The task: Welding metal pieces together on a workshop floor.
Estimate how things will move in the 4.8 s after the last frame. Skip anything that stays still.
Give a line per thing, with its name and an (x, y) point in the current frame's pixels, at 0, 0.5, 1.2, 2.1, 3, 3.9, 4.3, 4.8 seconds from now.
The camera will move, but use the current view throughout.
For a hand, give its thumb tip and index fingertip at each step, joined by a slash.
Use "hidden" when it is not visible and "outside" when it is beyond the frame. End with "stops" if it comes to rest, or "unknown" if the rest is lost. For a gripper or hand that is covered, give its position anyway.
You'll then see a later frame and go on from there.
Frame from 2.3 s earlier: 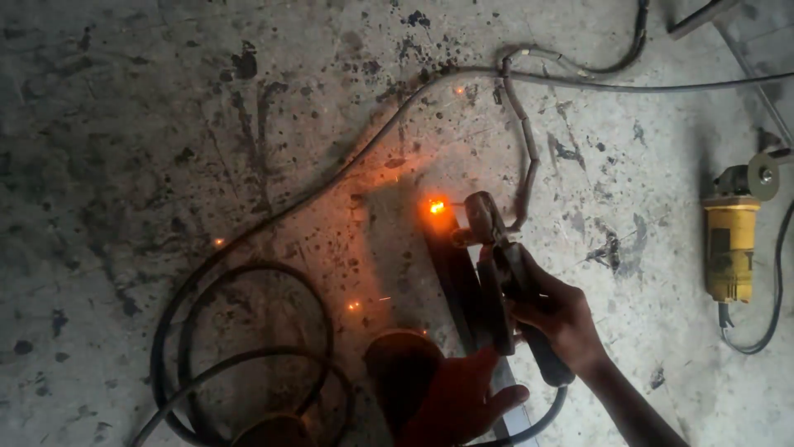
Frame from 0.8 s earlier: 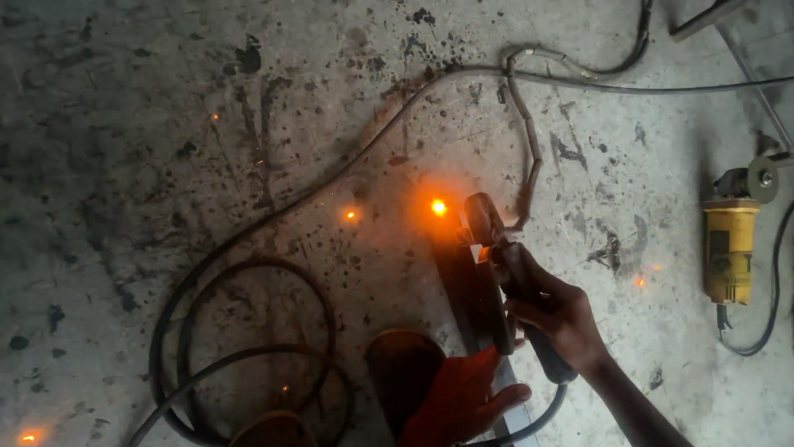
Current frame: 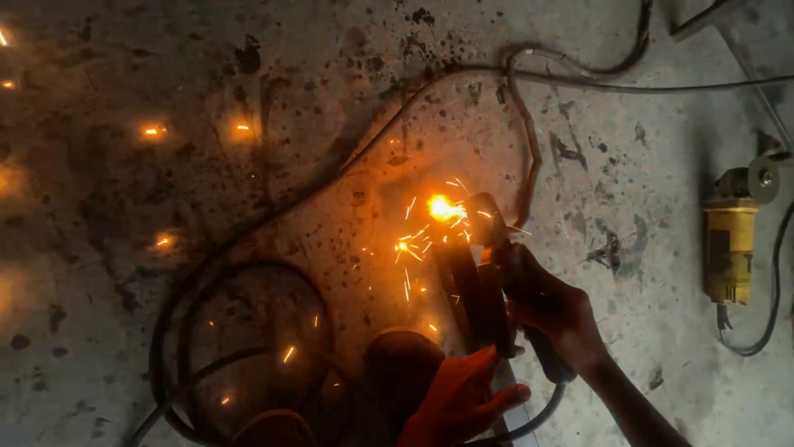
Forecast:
black welding electrode holder: (510, 279) (511, 277) (511, 277) (513, 279) (515, 285) (557, 281) (549, 284) (525, 281)
left hand: (525, 393)/(512, 356) (528, 390)/(517, 352) (525, 389)/(517, 355) (523, 387)/(500, 345) (526, 403)/(515, 370) (500, 399)/(514, 375) (505, 391)/(503, 386) (473, 387)/(475, 378)
right hand: (515, 307)/(521, 254) (515, 307)/(521, 253) (514, 305)/(520, 250) (516, 307)/(521, 257) (513, 304)/(512, 262) (563, 314)/(577, 262) (549, 321)/(567, 261) (529, 311)/(544, 255)

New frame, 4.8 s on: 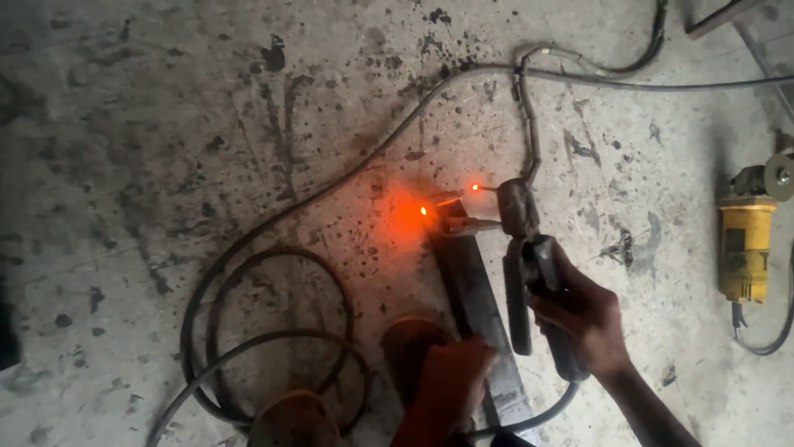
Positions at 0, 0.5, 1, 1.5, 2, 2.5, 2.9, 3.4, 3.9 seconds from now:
black welding electrode holder: (536, 273) (503, 272) (508, 269) (512, 261) (518, 262) (543, 262) (536, 265) (510, 258) (513, 255)
long rectangular metal tube: (479, 319) (462, 311) stops
metal ground clamp on a taped cable: (474, 225) (474, 225) (474, 225) (474, 225) (457, 225) (469, 227) (470, 243) stops
left hand: (483, 377)/(485, 369) (502, 346)/(496, 337) (499, 345)/(493, 336) (451, 260)/(430, 226) (448, 239)/(426, 214) (464, 239)/(437, 203) (489, 329)/(484, 329) (499, 338)/(483, 332) (508, 311)/(497, 316)
right hand: (540, 302)/(555, 248) (505, 300)/(518, 243) (506, 298)/(521, 246) (513, 291)/(527, 234) (519, 289)/(526, 240) (546, 290)/(560, 240) (538, 291)/(545, 244) (513, 286)/(529, 231) (511, 279)/(517, 226)

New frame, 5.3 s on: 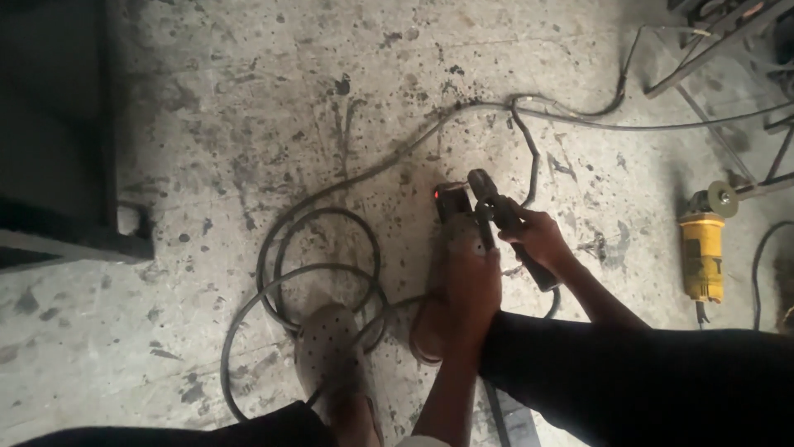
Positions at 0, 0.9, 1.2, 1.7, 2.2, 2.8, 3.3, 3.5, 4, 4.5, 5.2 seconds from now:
black welding electrode holder: (505, 223) (509, 223) (509, 225) (585, 187) (574, 191) (528, 216) (528, 210) (528, 209) (529, 217) (531, 225) (503, 235)
left hand: (498, 250)/(482, 245) (517, 252)/(495, 222) (515, 253)/(493, 225) (590, 221)/(563, 184) (588, 230)/(563, 209) (548, 251)/(526, 234) (540, 249)/(524, 234) (540, 247)/(523, 232) (541, 250)/(520, 240) (531, 255)/(507, 226) (491, 255)/(488, 261)
right hand: (502, 235)/(500, 215) (511, 233)/(508, 208) (509, 234)/(504, 216) (587, 197)/(575, 180) (587, 211)/(579, 168) (534, 230)/(528, 198) (533, 222)/(523, 188) (533, 219)/(524, 189) (527, 228)/(519, 196) (525, 231)/(519, 199) (511, 269)/(518, 238)

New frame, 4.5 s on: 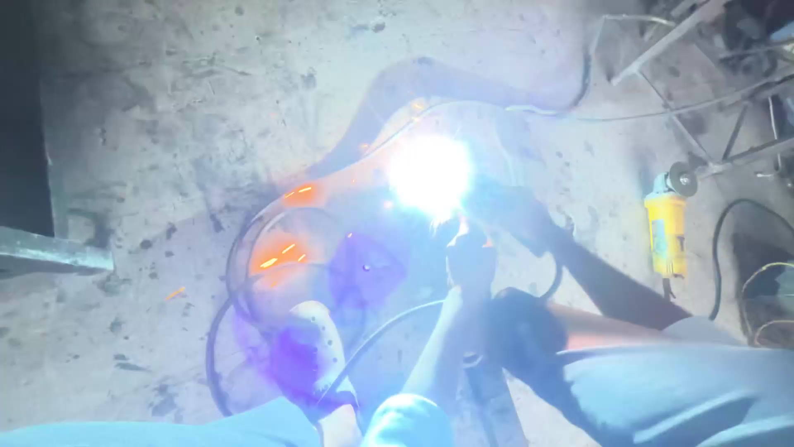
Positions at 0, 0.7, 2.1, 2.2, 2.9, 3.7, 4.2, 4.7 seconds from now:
black welding electrode holder: (494, 205) (467, 217) (453, 221) (453, 222) (459, 219) (462, 224) stops
left hand: (494, 233)/(470, 207) (455, 236)/(454, 242) (442, 244)/(439, 240) (442, 248)/(441, 244) (448, 253)/(448, 247) (451, 256)/(452, 256) (454, 258)/(443, 246) (451, 260)/(443, 249)
right hand: (488, 211)/(483, 180) (477, 249)/(482, 219) (464, 239)/(463, 204) (463, 241)/(463, 206) (469, 239)/(475, 210) (473, 248)/(480, 215) (470, 245)/(477, 214) (474, 249)/(477, 222)

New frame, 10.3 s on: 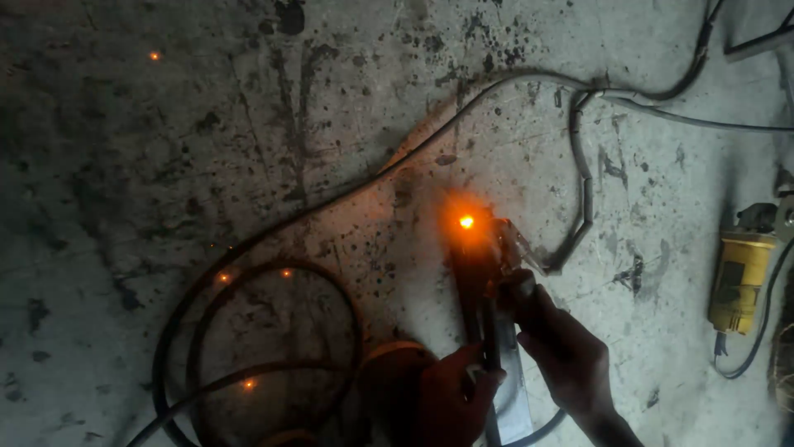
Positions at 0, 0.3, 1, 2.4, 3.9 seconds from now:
black welding electrode holder: (514, 310) (514, 310) (541, 319) hidden (542, 271)
left hand: (501, 376)/(491, 351) (494, 375)/(477, 339) (510, 390)/(500, 351) unknown
right hand: (526, 339)/(539, 298) (529, 331)/(534, 306) (548, 353)/(568, 306) (291, 173)/(296, 153) (552, 299)/(557, 272)

